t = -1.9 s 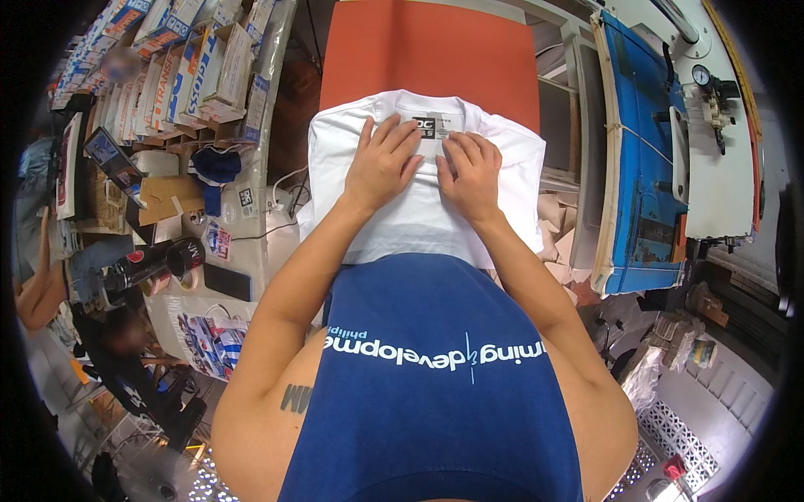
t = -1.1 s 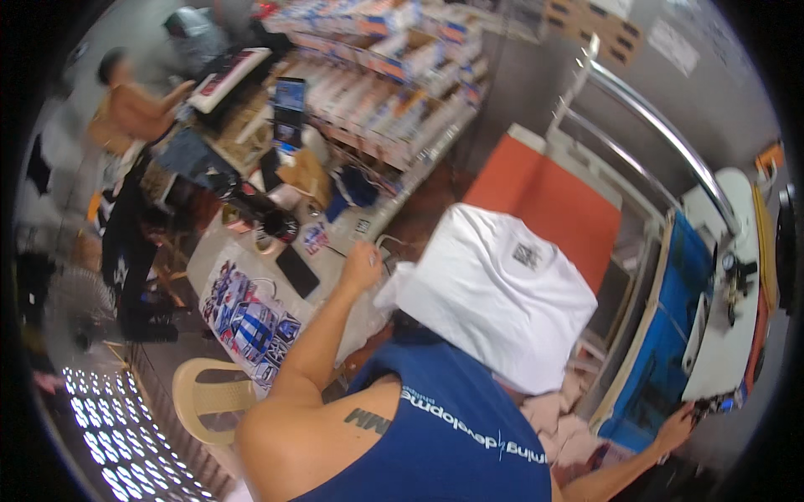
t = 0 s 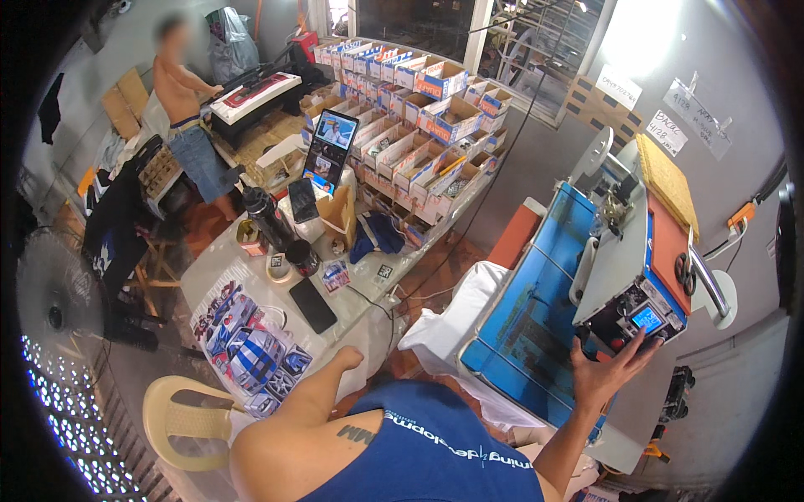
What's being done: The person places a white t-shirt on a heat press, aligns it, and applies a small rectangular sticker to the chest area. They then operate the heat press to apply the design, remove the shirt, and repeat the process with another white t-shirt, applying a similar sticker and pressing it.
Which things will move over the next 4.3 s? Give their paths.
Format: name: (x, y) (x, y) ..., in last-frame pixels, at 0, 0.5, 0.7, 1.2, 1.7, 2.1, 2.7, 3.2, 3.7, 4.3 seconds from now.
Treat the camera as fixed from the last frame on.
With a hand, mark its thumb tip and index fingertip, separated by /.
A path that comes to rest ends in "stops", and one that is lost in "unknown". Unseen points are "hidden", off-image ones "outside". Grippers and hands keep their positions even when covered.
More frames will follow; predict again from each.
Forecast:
blue heat press head with control box: (580, 282) (551, 289) (537, 398) (537, 398) (537, 398) (537, 398) (537, 398) (537, 398) (558, 282) (556, 292)
left hand: (361, 361)/(357, 363) (328, 402)/(326, 403) (353, 376)/(350, 376) (556, 384)/(580, 368) (514, 353)/(536, 326) (454, 331)/(470, 309) (458, 388)/(466, 381) (358, 441)/(357, 441) (358, 419)/(355, 419) (339, 413)/(359, 390)
right hand: (583, 340)/(649, 329) (579, 333)/(623, 318) (579, 392)/(585, 380) (423, 476)/(424, 477) (417, 475)/(420, 468) (432, 483)/(431, 481) (497, 469)/(496, 468) (561, 419)/(567, 408) (542, 317)/(564, 323) (551, 319)/(573, 329)

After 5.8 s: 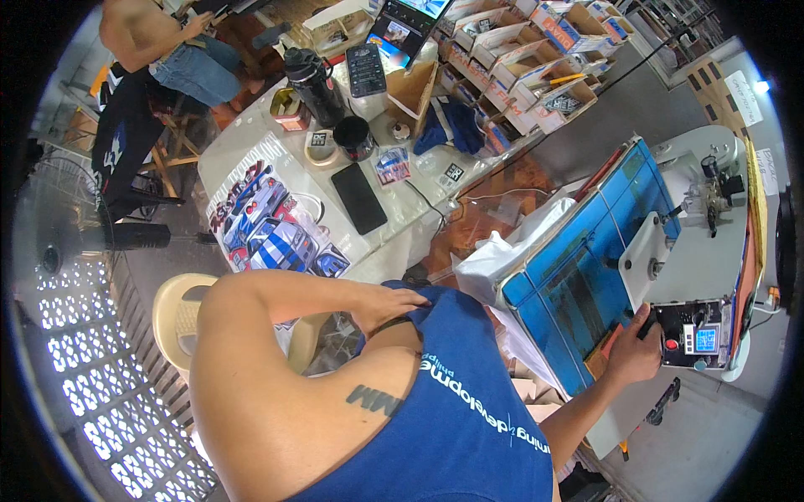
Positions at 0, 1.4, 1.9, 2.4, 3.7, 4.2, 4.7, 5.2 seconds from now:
white t-shirt: (490, 270) (490, 270) (490, 270) (490, 270) (490, 270) (490, 270) (490, 270) (526, 308)
blue heat press head with control box: (641, 257) (643, 262) (641, 261) (639, 257) (672, 379) (671, 390) (686, 388) (686, 388)
small red square pad: hidden hidden hidden hidden hidden (645, 407) (638, 428) (638, 428)
left hand: (379, 341)/(425, 315) (410, 299)/(417, 284) (423, 300)/(427, 298) (410, 298)/(408, 293) (598, 238)/(598, 233) (667, 376)/(666, 372) (564, 179)/(569, 174) (558, 207)/(560, 203)
right hand: (643, 302)/(644, 328) (647, 308)/(644, 335) (641, 311)/(646, 329) (630, 313)/(632, 340) (664, 421)/(659, 426) (661, 427)/(655, 431) (657, 380)/(658, 382) (633, 380)/(634, 375)

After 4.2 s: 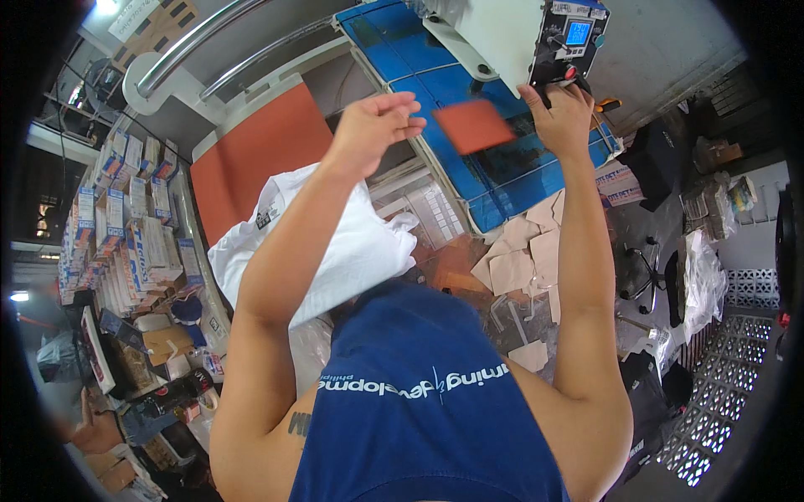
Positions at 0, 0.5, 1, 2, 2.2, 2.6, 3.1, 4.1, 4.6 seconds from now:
white t-shirt: (339, 248) (339, 248) (344, 268) (270, 208) (290, 191) (328, 208) (327, 209) (321, 198) (313, 204)
blue heat press head with control box: (477, 63) (472, 43) stops
small red square pad: (474, 127) (513, 138) stops
left hand: (398, 106)/(404, 101) (203, 247)/(201, 238) (196, 293)/(196, 287) (80, 269)/(83, 273) (125, 182)/(128, 183) (179, 168)/(184, 169) (229, 139)/(222, 132) (242, 322)/(247, 320) (235, 345)/(242, 345)
right hand: (520, 92)/(539, 95) (420, 113)/(428, 109) (384, 183)/(382, 176) outside (328, 8)/(340, 8) (340, 56)/(347, 60) (271, 110)/(279, 91) (418, 216)/(416, 217) (411, 248)/(416, 233)

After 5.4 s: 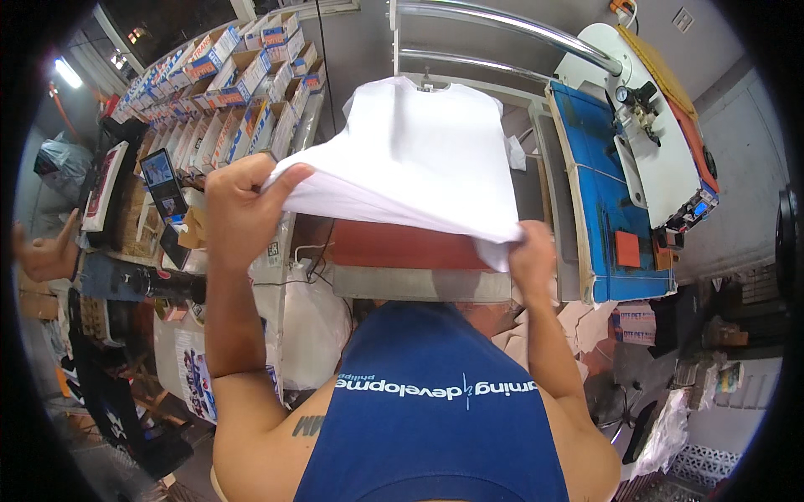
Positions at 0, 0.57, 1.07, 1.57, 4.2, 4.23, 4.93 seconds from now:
white t-shirt: (421, 163) (434, 163) (444, 61) (464, 3) (429, 183) (427, 188) (424, 206)
left hand: (303, 171)/(259, 198) (332, 118)/(310, 117) outside unknown
right hand: (522, 239)/(523, 225) (529, 187)/(527, 162) (635, 76)/(627, 70) unknown

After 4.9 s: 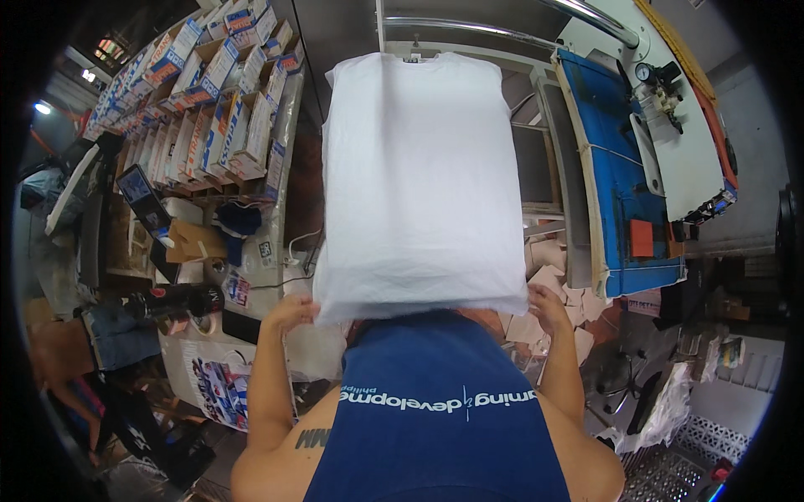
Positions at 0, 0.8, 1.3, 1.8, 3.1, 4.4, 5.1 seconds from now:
left hand: (316, 298)/(323, 297) (314, 254)/(318, 252) (303, 255)/(310, 249) (305, 253)/(309, 249) (321, 279)/(321, 276) (317, 249)/(321, 242) (304, 261)/(312, 252)
right hand: (532, 292)/(528, 283) (537, 247)/(526, 246) (546, 249)/(539, 247) (545, 245)/(534, 243) (532, 283)/(531, 283) (541, 250)/(535, 248) (538, 254)/(531, 253)

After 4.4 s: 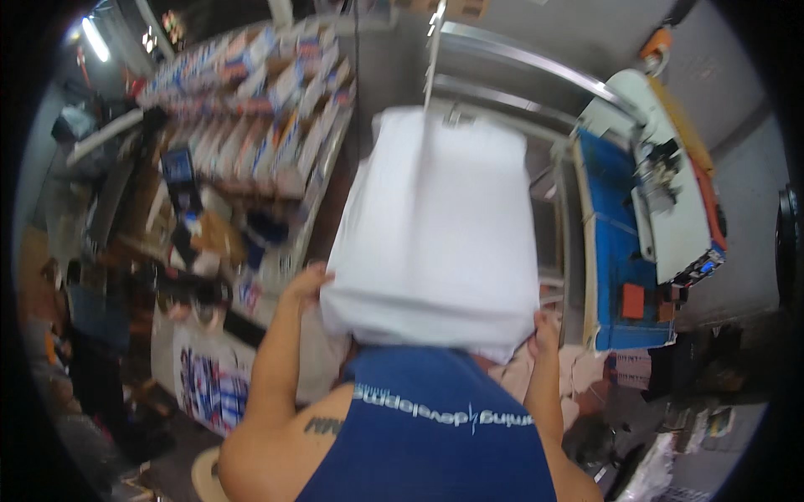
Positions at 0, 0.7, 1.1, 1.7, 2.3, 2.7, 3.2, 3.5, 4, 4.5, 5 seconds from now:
left hand: (334, 275)/(338, 269) (320, 282)/(329, 276) (326, 288)/(331, 286) (349, 182)/(375, 193) (377, 137)/(372, 134) (448, 146)/(445, 139) (455, 144)/(458, 140) (453, 146)/(453, 143) (383, 137)/(393, 148) (369, 136)/(361, 142) (369, 135)/(364, 145)
right hand: (539, 309)/(534, 308) (536, 312)/(530, 312) (530, 315)/(526, 316) (531, 225)/(508, 230) (529, 171)/(542, 169) (455, 149)/(466, 144) (461, 146)/(466, 144) (464, 144)/(472, 144) (516, 163)/(506, 169) (531, 173)/(533, 180) (528, 172)/(528, 180)

